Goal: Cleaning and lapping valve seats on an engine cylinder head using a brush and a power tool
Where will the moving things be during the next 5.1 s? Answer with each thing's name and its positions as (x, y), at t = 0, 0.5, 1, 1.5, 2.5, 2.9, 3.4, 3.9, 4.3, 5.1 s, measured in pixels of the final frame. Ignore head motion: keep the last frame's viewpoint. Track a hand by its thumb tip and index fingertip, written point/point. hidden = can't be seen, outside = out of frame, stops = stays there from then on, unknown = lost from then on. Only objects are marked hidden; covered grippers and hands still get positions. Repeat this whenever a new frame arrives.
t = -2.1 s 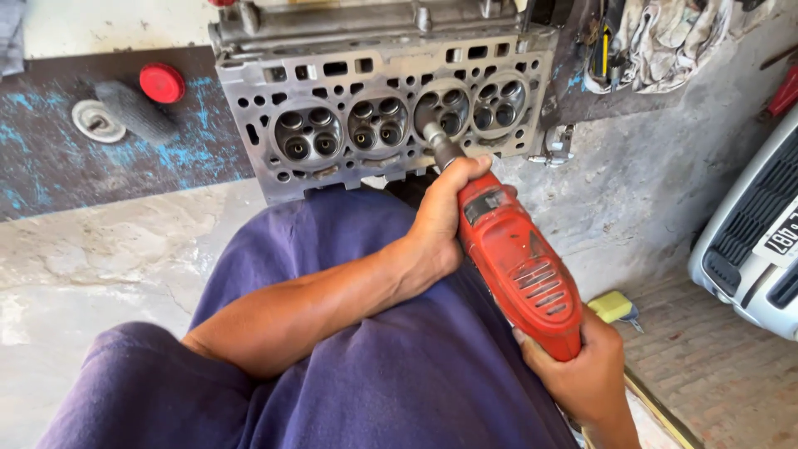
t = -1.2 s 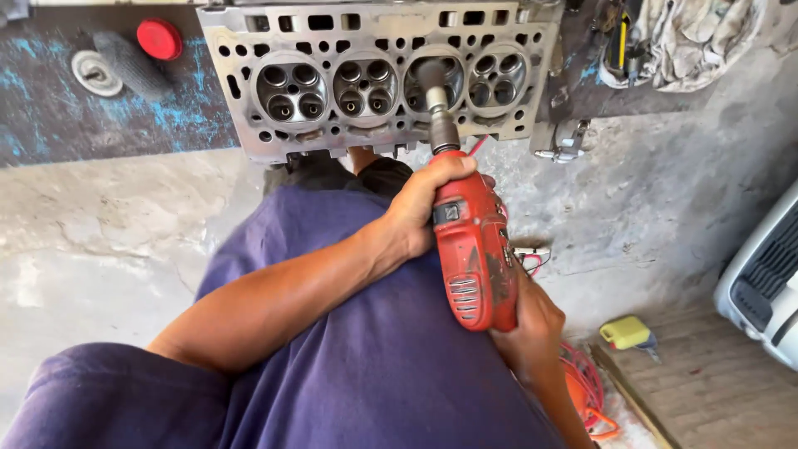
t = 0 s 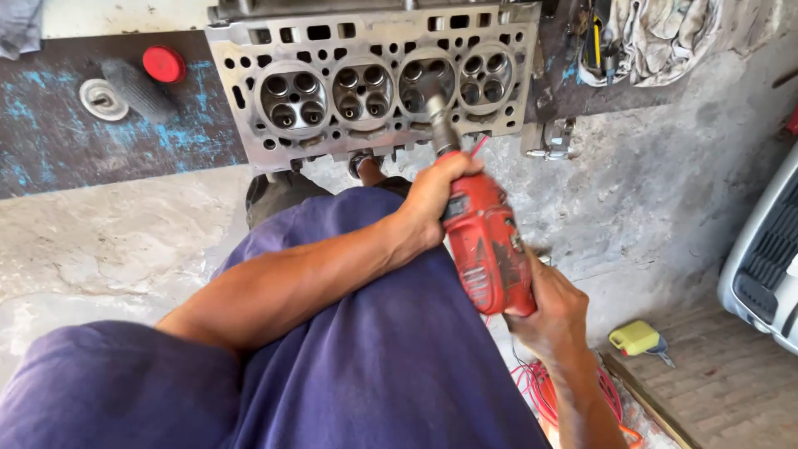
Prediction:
red power drill with brush attachment: (481, 232) (484, 238) (499, 227) (594, 160) (575, 121) (548, 147) (548, 149) (557, 150) (507, 192) (399, 248)
left hand: (481, 169)/(473, 172) (484, 166)/(477, 176) (491, 151)/(483, 161) (519, 91)/(542, 111) (459, 60)/(506, 92) (458, 74)/(501, 107) (452, 76)/(492, 113) (455, 85)/(495, 125) (445, 111)/(469, 137) (415, 188)/(407, 181)
right hand: (511, 288)/(525, 246) (516, 295)/(533, 247) (528, 292)/(545, 236) (635, 256)/(666, 251) (639, 217)/(660, 208) (586, 239)/(606, 240) (597, 245)/(618, 241) (609, 260)/(630, 261) (530, 284)/(546, 278) (403, 302)/(427, 262)

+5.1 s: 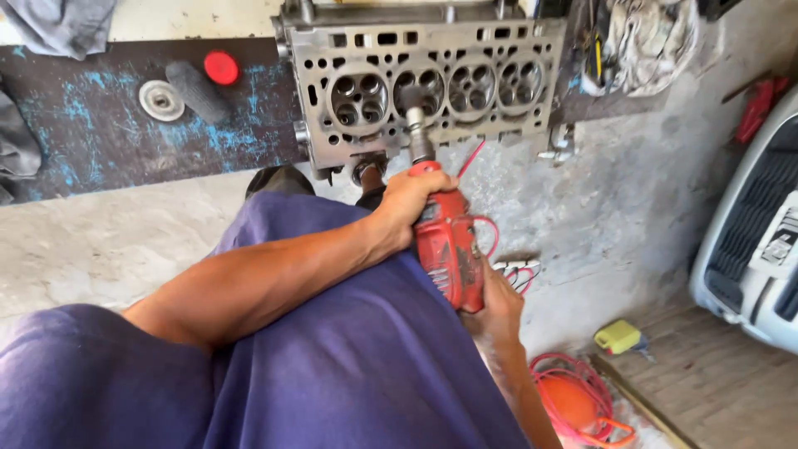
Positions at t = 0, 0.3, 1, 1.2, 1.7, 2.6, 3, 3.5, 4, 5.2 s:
red power drill with brush attachment: (445, 237) (438, 236) (447, 232) (459, 229) (463, 226) (447, 227) (436, 227) (402, 226) (398, 228) (393, 236)
left hand: (459, 181)/(445, 177) (458, 176)/(441, 175) (467, 172)/(448, 173) (467, 168)/(450, 169) (473, 165)/(457, 165) (464, 166)/(448, 170) (454, 169)/(440, 172) (423, 175)/(420, 181) (423, 176)/(421, 182) (418, 181)/(413, 187)
right hand: (452, 288)/(476, 247) (460, 276)/(475, 246) (466, 277)/(482, 248) (468, 278)/(484, 249) (471, 272)/(487, 246) (466, 277)/(485, 247) (443, 281)/(467, 252) (414, 278)/(435, 256) (413, 280)/(435, 257) (412, 286)/(434, 261)

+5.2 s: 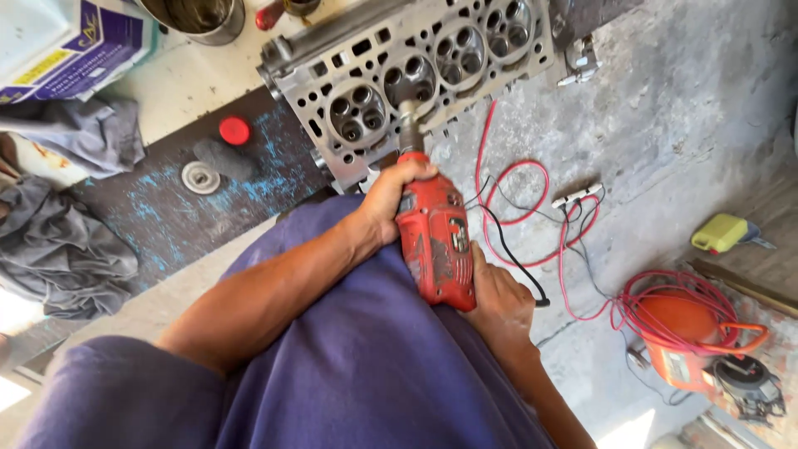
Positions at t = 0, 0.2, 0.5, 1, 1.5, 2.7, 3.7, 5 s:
red power drill with brush attachment: (433, 229) (434, 232) (444, 222) (465, 203) (521, 179) (549, 129) (548, 142) (518, 167)
left hand: (440, 171)/(439, 175) (437, 172)/(436, 175) (440, 163)/(437, 165) (460, 145)/(455, 150) (486, 114)/(488, 123) (484, 62)/(500, 86) (484, 67)/(497, 93) (457, 102)/(480, 119)
right hand: (463, 271)/(477, 243) (465, 270)/(477, 241) (478, 261)/(485, 233) (497, 248)/(512, 214) (551, 242)/(558, 209) (577, 217)/(582, 196) (573, 224)/(582, 199) (548, 239)/(553, 225)

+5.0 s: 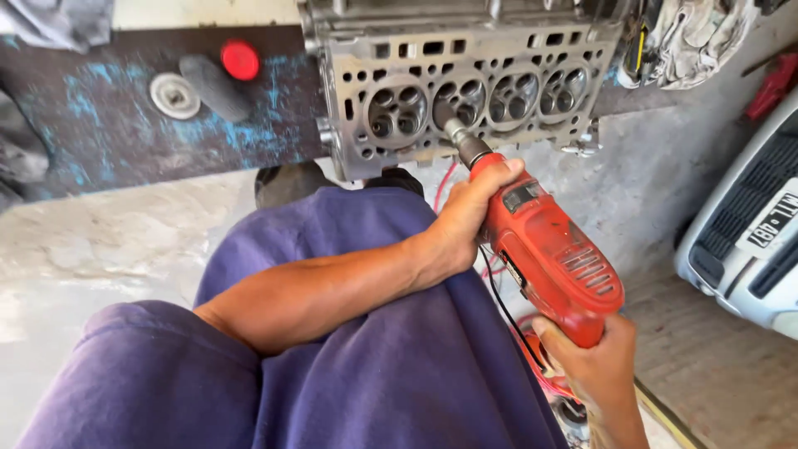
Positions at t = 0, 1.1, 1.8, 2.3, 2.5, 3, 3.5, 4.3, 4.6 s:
red power drill with brush attachment: (539, 243) (460, 266) (383, 280) (382, 281) (383, 280) (377, 278) (381, 270) (498, 256) (539, 219)
left hand: (516, 163)/(523, 184) (454, 187)/(453, 203) (389, 193)/(397, 214) (389, 185)/(398, 208) (389, 187)/(395, 202) (381, 182)/(394, 211) (390, 173)/(406, 211) (481, 189)/(479, 190) (514, 165)/(511, 167)
right hand: (535, 315)/(542, 303) (441, 337)/(460, 337) (380, 342)/(402, 308) (376, 346)/(406, 309) (372, 348)/(406, 310) (375, 347)/(403, 310) (370, 345)/(408, 303) (485, 320)/(494, 300) (548, 289)/(543, 262)

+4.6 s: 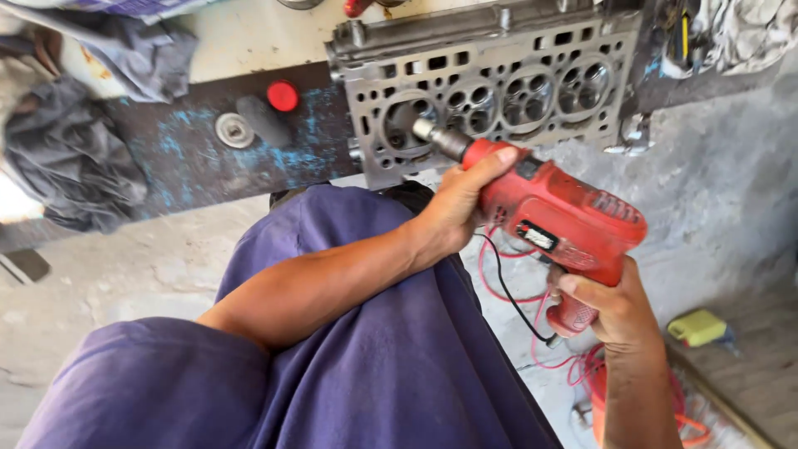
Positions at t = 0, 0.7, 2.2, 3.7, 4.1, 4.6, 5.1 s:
red power drill with brush attachment: (549, 210) (549, 192) (562, 224) (523, 246) (494, 257) (505, 264) (478, 248)
left hand: (513, 156)/(516, 160) (504, 140)/(507, 152) (531, 158)/(531, 169) (491, 182)/(497, 191) (465, 188)/(477, 201) (471, 186)/(485, 198) (442, 170)/(461, 186)
right hand: (563, 281)/(561, 255) (573, 266)/(567, 248) (563, 296)/(564, 280) (519, 320)/(528, 297) (493, 334)/(507, 306) (492, 339)/(509, 312) (471, 330)/(484, 308)

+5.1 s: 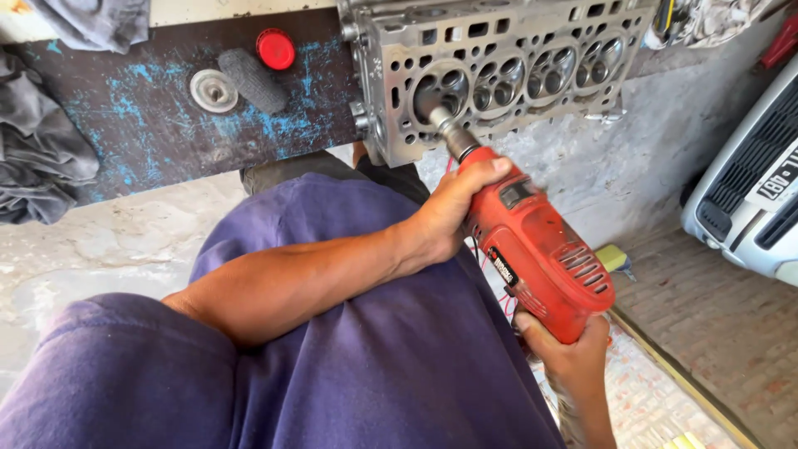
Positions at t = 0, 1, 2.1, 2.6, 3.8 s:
red power drill with brush attachment: (530, 242) (528, 245) (558, 237) (551, 236) (595, 253)
left hand: (505, 168)/(515, 181) (511, 162)/(510, 178) (539, 146)/(539, 166) (528, 150)/(527, 164) (577, 159)/(577, 176)
right hand: (518, 317)/(525, 294) (512, 315)/(510, 305) (540, 307)/(543, 298) (527, 317)/(536, 326) (566, 326)/(574, 316)

